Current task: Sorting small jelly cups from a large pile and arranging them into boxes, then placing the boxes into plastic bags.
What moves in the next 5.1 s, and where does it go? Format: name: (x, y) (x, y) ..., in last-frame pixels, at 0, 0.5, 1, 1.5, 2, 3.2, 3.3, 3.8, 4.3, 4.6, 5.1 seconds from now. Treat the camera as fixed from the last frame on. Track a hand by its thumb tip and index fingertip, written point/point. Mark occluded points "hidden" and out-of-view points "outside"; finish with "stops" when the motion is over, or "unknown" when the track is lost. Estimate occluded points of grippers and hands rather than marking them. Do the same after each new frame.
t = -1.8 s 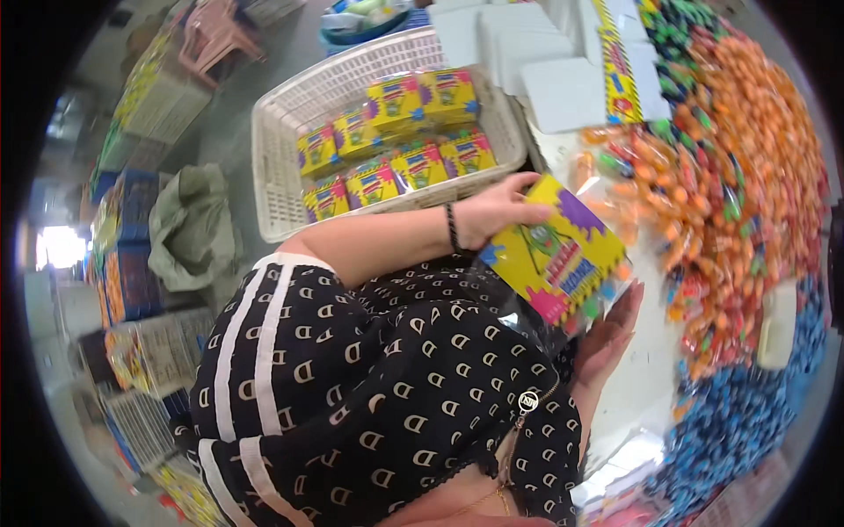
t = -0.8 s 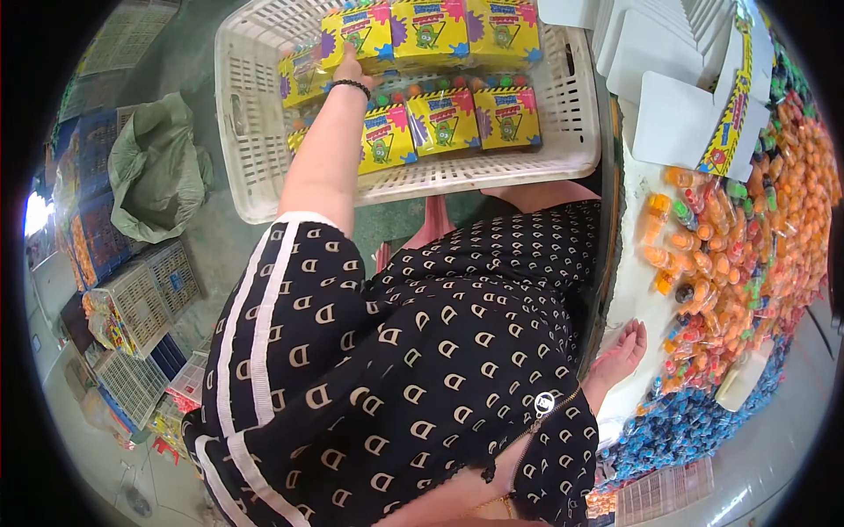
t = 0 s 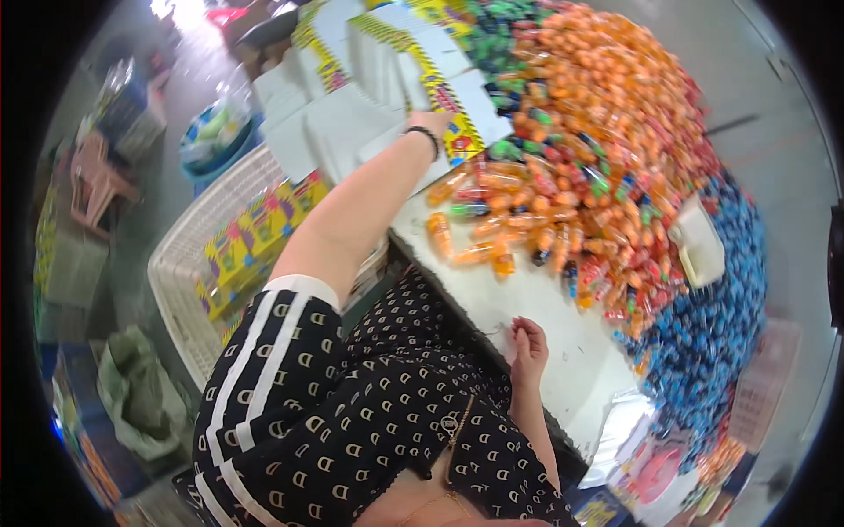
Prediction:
yellow and white cardboard display box: (442, 112) (587, 143) (547, 337) (518, 347) (503, 353) (492, 345) (485, 339) (498, 336) stops
bunch of red jelly bottles: hidden hidden hidden hidden hidden hidden hidden (597, 274) (600, 275) (602, 251) hidden
bunch of red jelly bottles: hidden hidden hidden hidden hidden hidden hidden hidden hidden (577, 296) (614, 323)
left hand: (453, 111)/(447, 114) (550, 200)/(549, 185) (534, 269)/(525, 242) (496, 336)/(512, 284) (499, 337)/(513, 292) (493, 312)/(517, 286) (488, 313)/(505, 290) (527, 294)/(542, 276) (577, 267)/(591, 274) (600, 259)/(605, 251) (575, 263)/(578, 264)
right hand: (523, 330)/(523, 320) (584, 321)/(608, 305) (546, 374)/(544, 362) (537, 373)/(554, 348) (520, 371)/(546, 339) (509, 366)/(554, 339) (507, 362)/(546, 336) (604, 303)/(621, 292) (597, 298)/(610, 285) (594, 307)/(601, 288) (641, 310)/(643, 306)

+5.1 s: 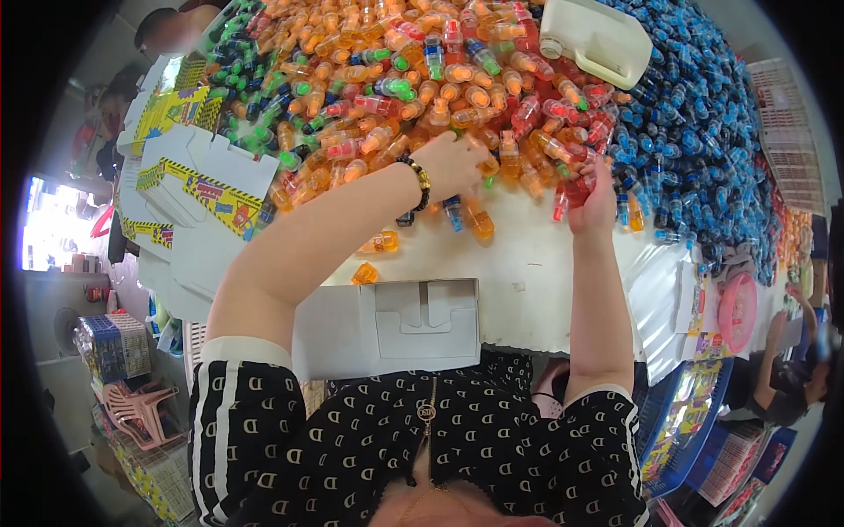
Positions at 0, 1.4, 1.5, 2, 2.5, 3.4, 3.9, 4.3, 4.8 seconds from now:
bunch of red jelly bottles: hidden (392, 275) (410, 323) (387, 366) (377, 366) stops
bunch of red jelly bottles: (571, 192) (474, 268) (443, 325) (428, 368) stops
bunch of green-capped and red jelly bottles: hidden hidden hidden hidden hidden hidden (461, 134) (406, 120) (347, 109)
left hand: (458, 181)/(465, 177) (410, 278)/(415, 253) (423, 326)/(429, 297) (422, 353)/(441, 348) (442, 295)/(456, 285) (522, 130)/(519, 114) (460, 94)/(456, 112) (399, 94)/(396, 74) (346, 79)/(348, 81)
right hand: (580, 165)/(581, 158) (506, 276)/(495, 269) (465, 344)/(455, 338) (446, 380)/(433, 361) (520, 270)/(505, 246) (545, 91)/(548, 70) (534, 53)/(539, 49) (487, 58)/(505, 56) (441, 74)/(430, 70)

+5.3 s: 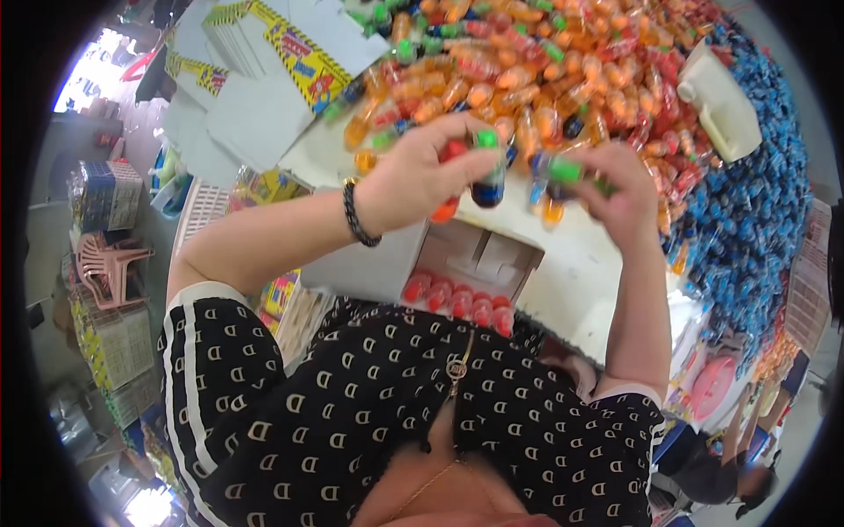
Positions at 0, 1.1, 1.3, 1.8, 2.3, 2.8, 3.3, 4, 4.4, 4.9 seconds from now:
bunch of green-capped and red jelly bottles: (471, 169) (445, 288) (445, 286) (447, 295) (425, 279) stops
bunch of green-capped jelly bottles: (564, 171) (486, 301) (487, 302) (498, 305) (481, 300) stops
bunch of blue jelly bottles: hidden hidden hidden hidden hidden (678, 228) (648, 256) (538, 314) (517, 347) (610, 278)
pair of blue and orange jelly bottles: hidden hidden hidden hidden hidden hidden hidden (532, 184) (559, 223) (550, 217)
left hand: (491, 155)/(492, 149) (457, 292)/(467, 283) (453, 297)/(467, 285) (453, 307)/(481, 289) (470, 277)/(480, 268) (548, 203)/(556, 198) (549, 212)/(563, 190) (525, 184)/(552, 186) (584, 232)/(577, 223) (580, 216)/(572, 211)
right hand: (568, 183)/(570, 155) (502, 309)/(490, 290) (501, 308)/(492, 283) (525, 299)/(520, 266) (529, 293)/(527, 258) (678, 232)/(693, 230) (650, 261)/(671, 260) (534, 319)/(554, 308) (514, 355)/(528, 346) (617, 283)/(625, 278)

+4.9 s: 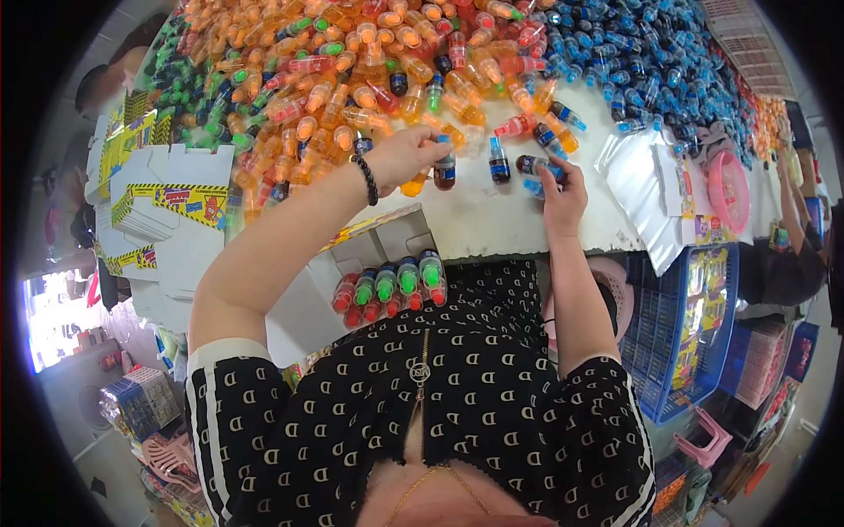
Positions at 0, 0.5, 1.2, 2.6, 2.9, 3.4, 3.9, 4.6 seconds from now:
bunch of blue jelly bottles: (542, 171) (520, 145) (476, 189) (407, 257) stops
pair of blue and orange jelly bottles: (433, 167) (419, 166) (401, 200) (343, 280) stops
blue jelly bottle: (498, 161) (498, 161) (439, 182) (373, 269) stops
bunch of orange jelly bottles: hidden hidden hidden hidden (385, 102) (415, 104) (402, 113) (313, 225)
orange jelly bottle: hidden hidden hidden (441, 134) (441, 134) (439, 122) (479, 135) (329, 218)
left hand: (450, 146)/(447, 147) (436, 162)/(433, 148) (415, 178)/(420, 171) (332, 170)/(335, 151) (371, 123)/(379, 112) (391, 129)/(405, 107) (409, 124)/(406, 99) (310, 208)/(312, 184)
right hand: (546, 170)/(551, 161) (526, 157)/(522, 139) (471, 193)/(461, 166) (501, 162)/(491, 150) (466, 109)/(462, 89) (428, 134)/(443, 118) (463, 129)/(467, 113) (490, 60)/(479, 46)

